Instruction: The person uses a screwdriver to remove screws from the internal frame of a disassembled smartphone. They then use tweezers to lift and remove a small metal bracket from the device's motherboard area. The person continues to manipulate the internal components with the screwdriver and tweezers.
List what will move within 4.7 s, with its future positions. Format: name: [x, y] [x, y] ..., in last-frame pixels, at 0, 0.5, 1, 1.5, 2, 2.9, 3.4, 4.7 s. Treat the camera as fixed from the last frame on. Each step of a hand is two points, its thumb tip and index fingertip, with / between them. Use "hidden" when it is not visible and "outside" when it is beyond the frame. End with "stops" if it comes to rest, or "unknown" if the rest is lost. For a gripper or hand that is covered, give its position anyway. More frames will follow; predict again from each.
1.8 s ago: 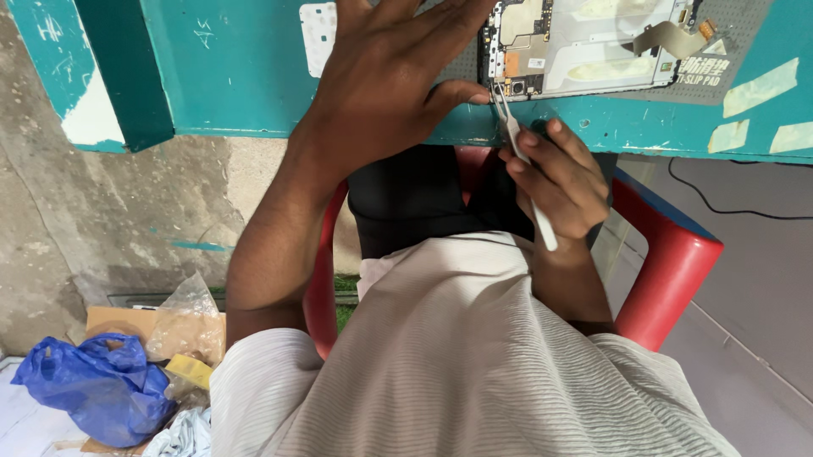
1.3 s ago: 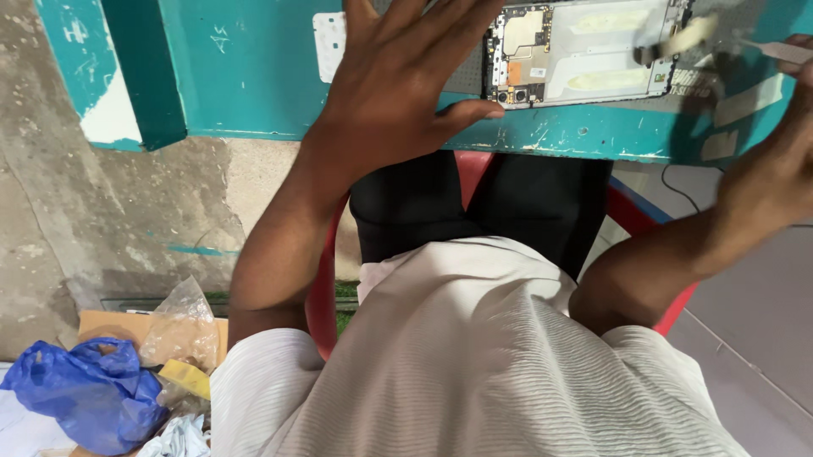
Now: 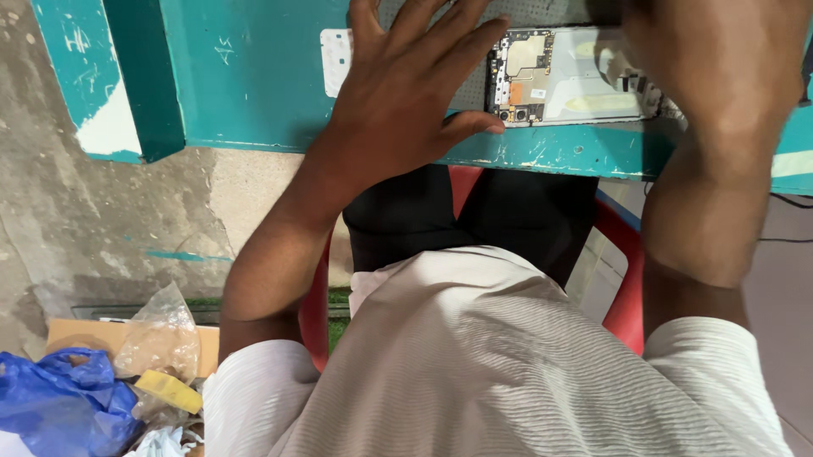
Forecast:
black and orange screwdriver: hidden [684, 42] [628, 63] [623, 59] [620, 66] [593, 21] [568, 18] [640, 6]
right hand: outside [615, 59]/[802, 52] [582, 67]/[780, 69] [575, 64]/[761, 78] [571, 69]/[753, 82] [561, 60]/outside [577, 58]/outside [682, 1]/outside

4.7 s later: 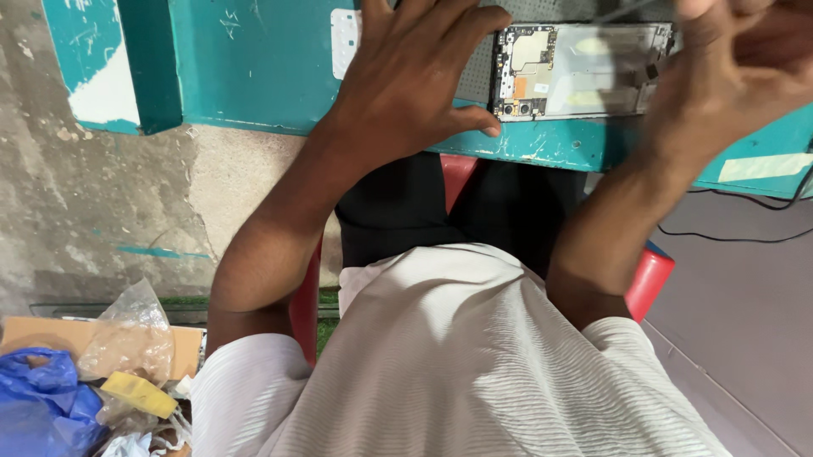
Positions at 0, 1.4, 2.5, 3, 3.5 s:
disassembled smartphone: [584, 71] [586, 62] [567, 73] [583, 63] [570, 49]
small metal bracket: [503, 76] [503, 76] [458, 103] [466, 97] [466, 97]
left hand: [489, 134]/[497, 19] [482, 126]/[502, 24] [470, 66]/[456, 52] [484, 44]/[486, 38] [179, 107]/[187, 100]
right hand: [681, 3]/outside outside/[747, 27] [691, 72]/[743, 36] [582, 137]/[595, 100] [481, 131]/[493, 77]

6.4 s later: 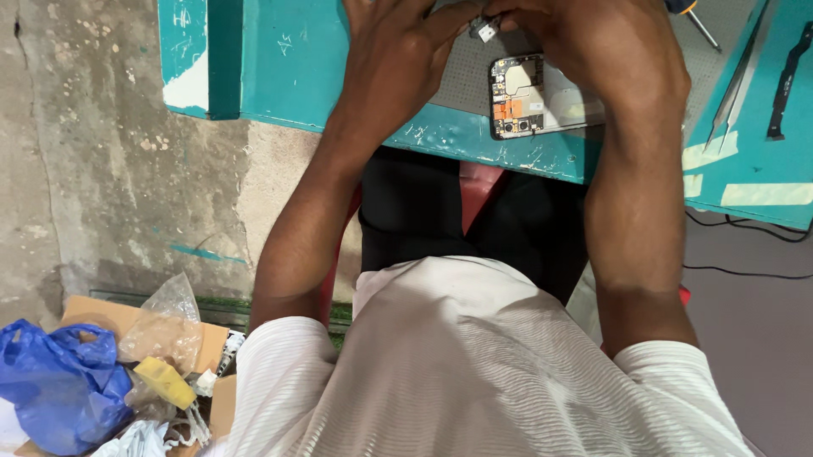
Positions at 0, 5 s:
small metal bracket: [484, 28] [502, 15]
right hand: [515, 14]/[503, 4] [774, 10]/[763, 22]

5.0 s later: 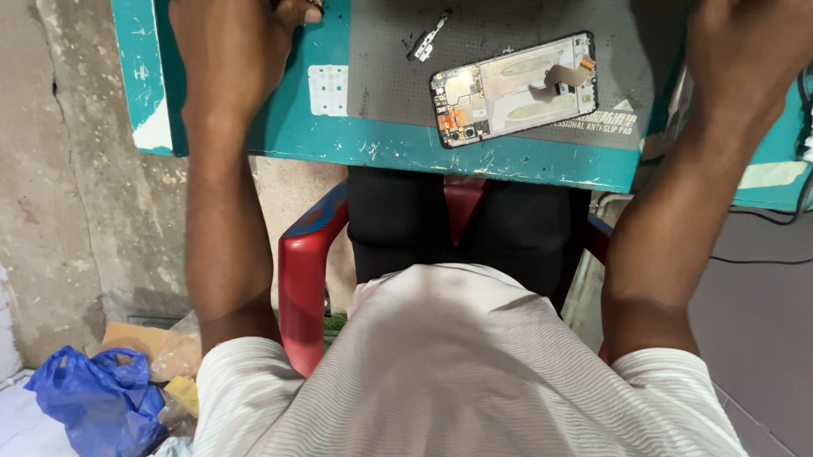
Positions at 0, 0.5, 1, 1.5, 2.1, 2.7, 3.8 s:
disassembled smartphone: [513, 89] [513, 89] [509, 87] [516, 105] stops
small black circuit board: hidden [322, 12] [307, 21] [307, 21] [307, 21] [307, 21] hidden

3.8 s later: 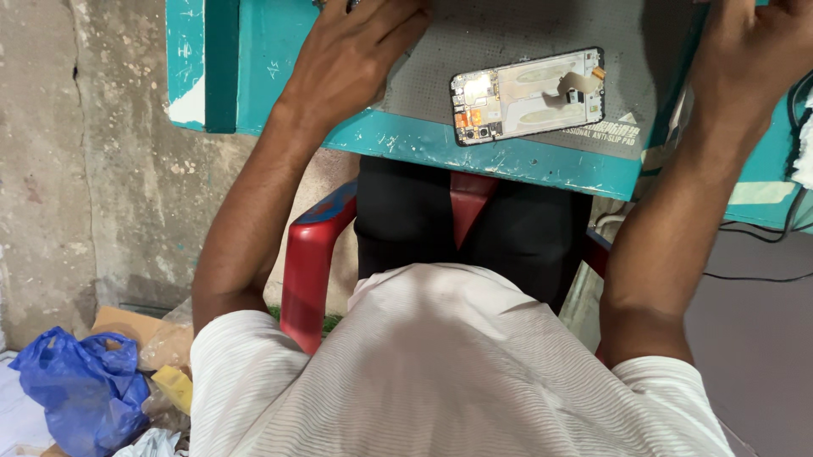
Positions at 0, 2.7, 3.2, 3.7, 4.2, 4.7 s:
left hand: [388, 36]/[410, 21] [478, 150]/[470, 52] [482, 144]/[461, 21] [482, 142]/[457, 24] stops

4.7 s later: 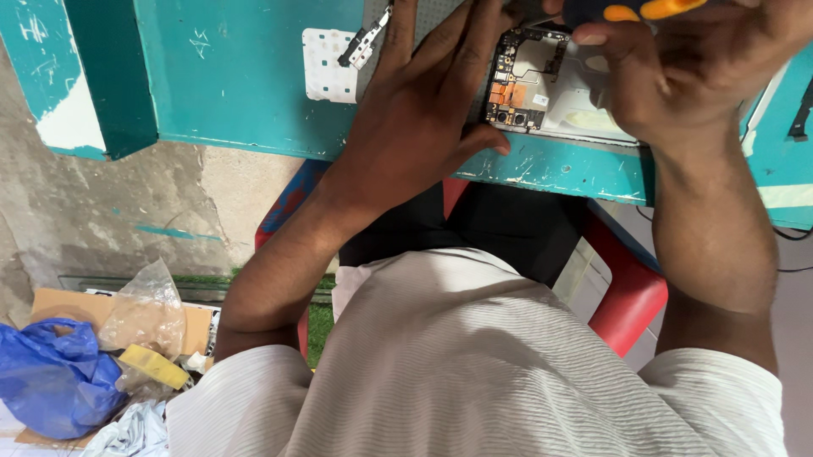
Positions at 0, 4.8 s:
right hand: [610, 6]/outside [555, 50]/[574, 19]

